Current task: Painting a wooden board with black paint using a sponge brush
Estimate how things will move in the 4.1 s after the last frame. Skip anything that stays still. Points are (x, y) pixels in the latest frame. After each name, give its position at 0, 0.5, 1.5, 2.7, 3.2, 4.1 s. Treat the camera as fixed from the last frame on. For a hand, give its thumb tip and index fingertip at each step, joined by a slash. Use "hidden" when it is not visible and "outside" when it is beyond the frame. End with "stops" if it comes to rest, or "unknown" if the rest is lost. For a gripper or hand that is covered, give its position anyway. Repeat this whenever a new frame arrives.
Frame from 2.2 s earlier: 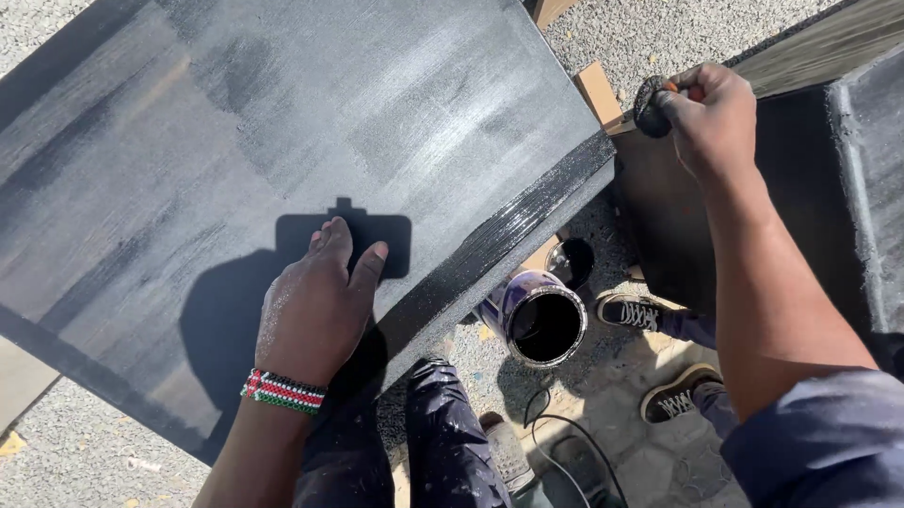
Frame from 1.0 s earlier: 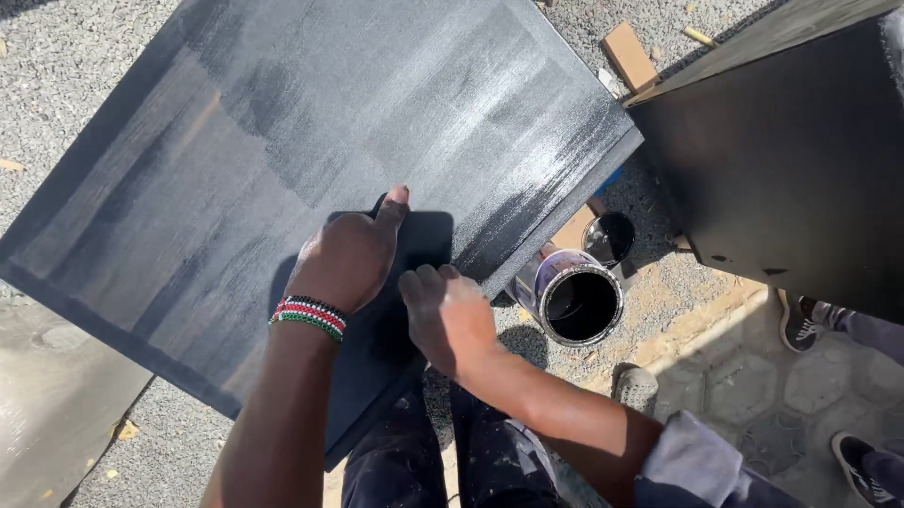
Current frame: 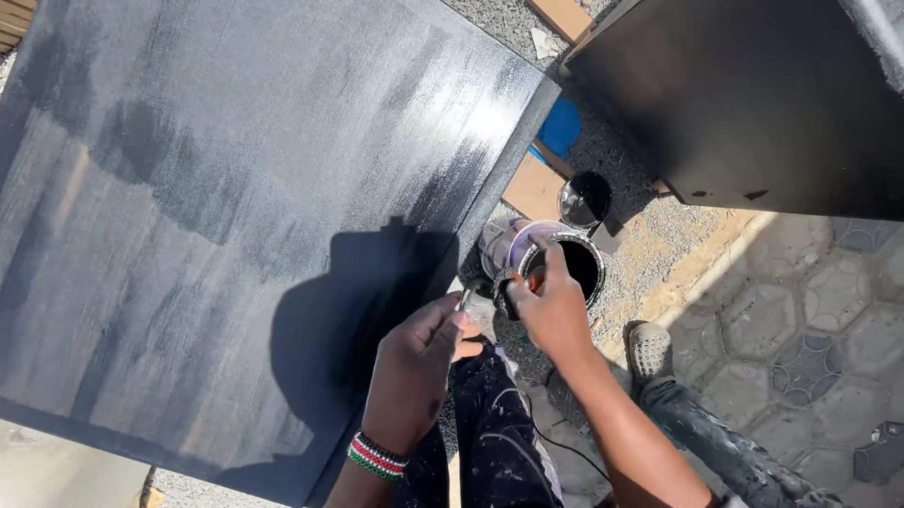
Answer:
orange sponge soaked in black paint: (514, 292) (553, 247) (561, 282) (548, 288) (559, 292) (399, 117)
left hand: (456, 316)/(463, 295) (562, 258)/(552, 262) (522, 279)/(521, 277) (507, 294)/(505, 289) (519, 305)/(513, 293) (196, 238)/(211, 209)
right hand: (513, 283)/(530, 244) (565, 242)/(569, 244) (569, 276)/(566, 270) (546, 279)/(549, 281) (558, 285)/(564, 290) (405, 148)/(414, 142)

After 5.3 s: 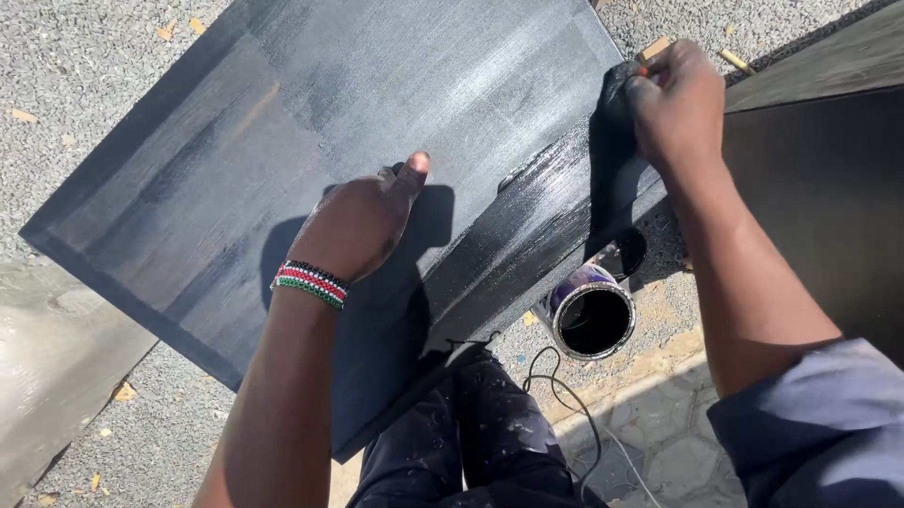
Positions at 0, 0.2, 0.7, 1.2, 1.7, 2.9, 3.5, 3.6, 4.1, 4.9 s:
orange sponge soaked in black paint: (624, 82) (604, 90) (557, 109) (541, 343) (574, 318) (574, 334) (650, 320) (676, 307) (483, 177) (85, 270)
left hand: (435, 162)/(396, 198) (430, 149)/(403, 209) (405, 140)/(378, 229) (517, 281)/(520, 266) (566, 344)/(560, 335) (551, 321)/(544, 315) (586, 340)/(588, 328) (577, 323)/(586, 311) (219, 157)/(239, 127) outside/(44, 193)
right hand: (630, 98)/(635, 88) (402, 298)/(398, 299) (559, 134)/(575, 125) (526, 354)/(528, 341) (580, 321)/(581, 313) (574, 327)/(576, 328) (658, 314)/(641, 308) (680, 307)/(666, 285) (482, 149)/(471, 148) (118, 256)/(115, 258)

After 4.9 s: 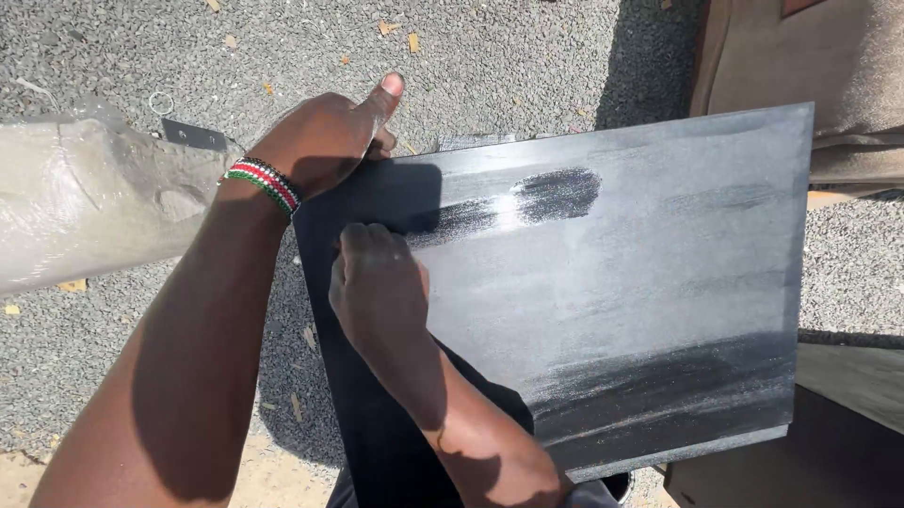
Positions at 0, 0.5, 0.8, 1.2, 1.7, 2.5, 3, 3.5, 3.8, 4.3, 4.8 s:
orange sponge soaked in black paint: (340, 244) (668, 175) (394, 186) (496, 160) (736, 137) (564, 146) (276, 187) (296, 370) (425, 481) outside (594, 475)
left hand: (399, 75)/(379, 173) (322, 63)/(351, 154) (257, 37)/(309, 135) (377, 74)/(325, 164) (499, 115)/(435, 161) (189, 120)/(298, 169) (126, 167)/(265, 179) (144, 329)/(264, 287) (291, 411)/(309, 377) outside outside
right hand: (375, 248)/(372, 249) (667, 184)/(669, 185) (393, 202)/(403, 209) (508, 184)/(510, 173) (759, 147)/(759, 142) (577, 148)/(580, 148) (286, 184)/(299, 179) (303, 372)/(312, 372) (425, 482)/(431, 468) outside (598, 481)/(598, 470)

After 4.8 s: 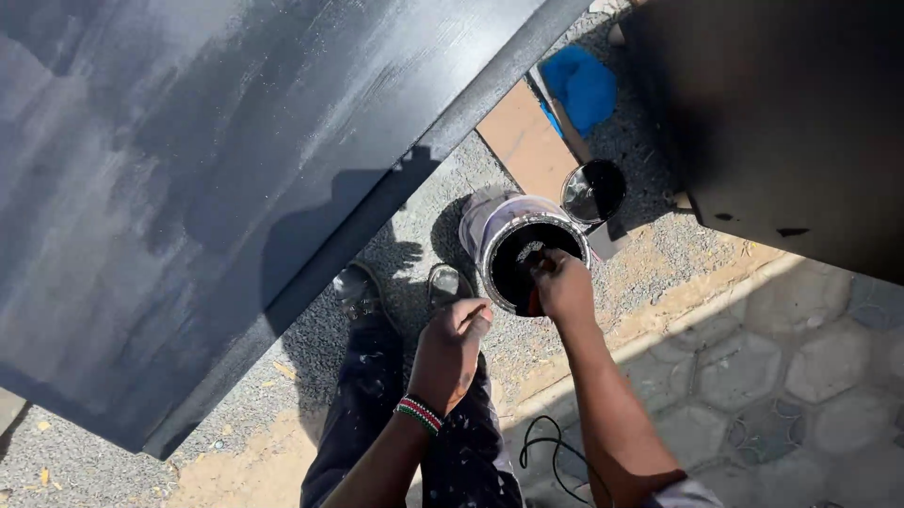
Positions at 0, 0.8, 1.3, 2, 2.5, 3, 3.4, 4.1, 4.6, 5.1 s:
orange sponge soaked in black paint: (534, 265) (534, 267) (526, 282) (145, 307) (30, 411) (44, 300) (193, 74) (86, 126) outside (516, 282)
left hand: (489, 312)/(491, 305) (472, 300)/(471, 285) (480, 286)/(481, 275) outside outside outside outside outside outside (422, 307)/(442, 298)
right hand: (536, 269)/(541, 257) (537, 273)/(538, 268) (531, 276)/(537, 282) (131, 292)/(131, 279) (56, 387)/(61, 395) (62, 279)/(61, 276) (207, 111)/(200, 99) (99, 156)/(101, 146) outside (511, 278)/(521, 278)

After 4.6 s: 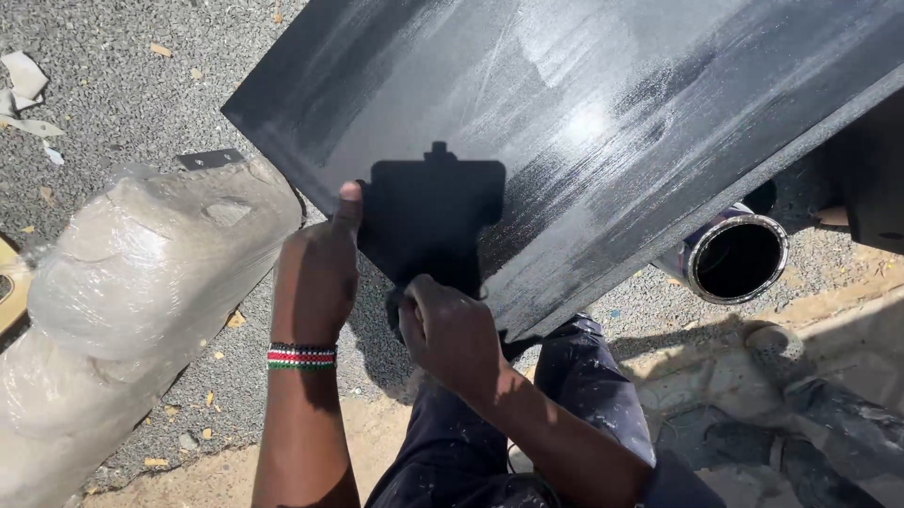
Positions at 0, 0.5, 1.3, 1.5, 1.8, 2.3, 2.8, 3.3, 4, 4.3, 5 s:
orange sponge soaked in black paint: (400, 309) (746, 272) (685, 256) (702, 266) (709, 268) (765, 265) (614, 243) (484, 132) (351, 251) outside (459, 65)
left hand: (351, 185)/(366, 253) (764, 278)/(753, 274) (708, 252)/(683, 247) (706, 251)/(686, 247) (702, 255)/(684, 247) (729, 258)/(720, 245) (431, 193)/(438, 179) (287, 152)/(288, 155) (323, 171)/(297, 143) (277, 155)/(296, 143) (214, 97)/(251, 150)
right hand: (412, 297)/(413, 289) (742, 268)/(750, 268) (709, 252)/(702, 247) (706, 256)/(697, 255) (706, 262)/(702, 265) (755, 265)/(759, 265) (628, 227)/(607, 218) (480, 158)/(490, 158) (350, 266)/(351, 270) (568, 36)/(571, 32) outside

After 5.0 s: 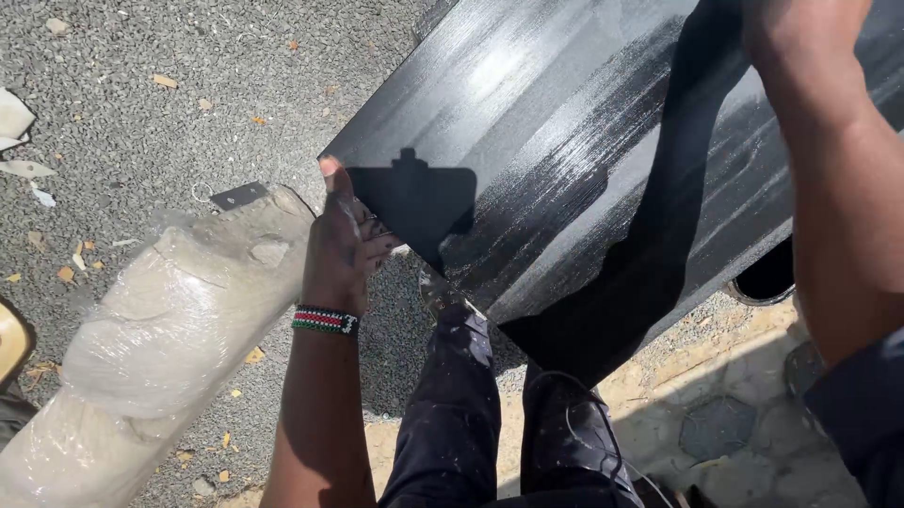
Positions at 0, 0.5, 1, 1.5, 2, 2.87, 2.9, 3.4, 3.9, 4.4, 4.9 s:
orange sponge soaked in black paint: (568, 111) (483, 167) (412, 256) (636, 287) (757, 274) (736, 266) (741, 267) (752, 275) (879, 269) (665, 215) (467, 352)
left hand: (330, 161)/(364, 212) (293, 153)/(397, 191) (278, 126)/(377, 170) (539, 237)/(550, 242) (814, 300)/(801, 294) (750, 279)/(724, 275) (751, 277)/(727, 273) (768, 267)/(743, 273) (840, 307)/(825, 291) (441, 276)/(434, 262) (383, 257)/(438, 279)
right hand: (741, 11)/(746, 19) (499, 181)/(501, 173) (430, 234)/(436, 213) (647, 279)/(646, 284) (758, 276)/(759, 268) (745, 261)/(741, 265) (746, 259)/(743, 261) (746, 270)/(750, 271) (877, 251)/(838, 235) (660, 205)/(661, 199) (481, 341)/(481, 343)

